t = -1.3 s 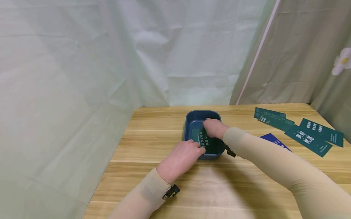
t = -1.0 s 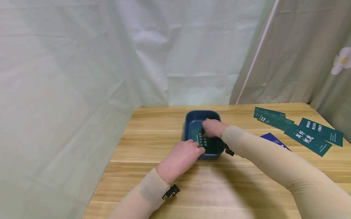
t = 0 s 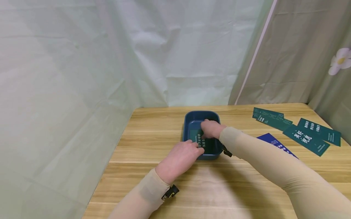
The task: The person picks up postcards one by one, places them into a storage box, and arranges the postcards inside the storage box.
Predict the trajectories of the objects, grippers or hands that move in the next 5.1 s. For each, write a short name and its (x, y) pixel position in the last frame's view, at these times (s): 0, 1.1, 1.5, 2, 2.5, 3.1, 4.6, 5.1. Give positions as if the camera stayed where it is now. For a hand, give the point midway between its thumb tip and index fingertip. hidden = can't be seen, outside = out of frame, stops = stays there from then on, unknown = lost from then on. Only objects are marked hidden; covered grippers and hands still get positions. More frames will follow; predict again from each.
blue postcard with four lines of text: (275, 144) (275, 144) (275, 144) (275, 144) (275, 144) (275, 144) hidden (275, 152)
right hand: (196, 134) (197, 132) (197, 131) (199, 125) (214, 121) (245, 131) unknown

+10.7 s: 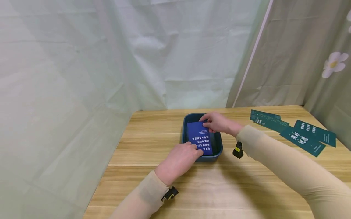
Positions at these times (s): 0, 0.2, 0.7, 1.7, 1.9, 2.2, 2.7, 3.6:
right hand: (196, 124) (194, 126) (195, 127) (196, 132) (196, 132) (197, 132) (194, 135) (191, 137)

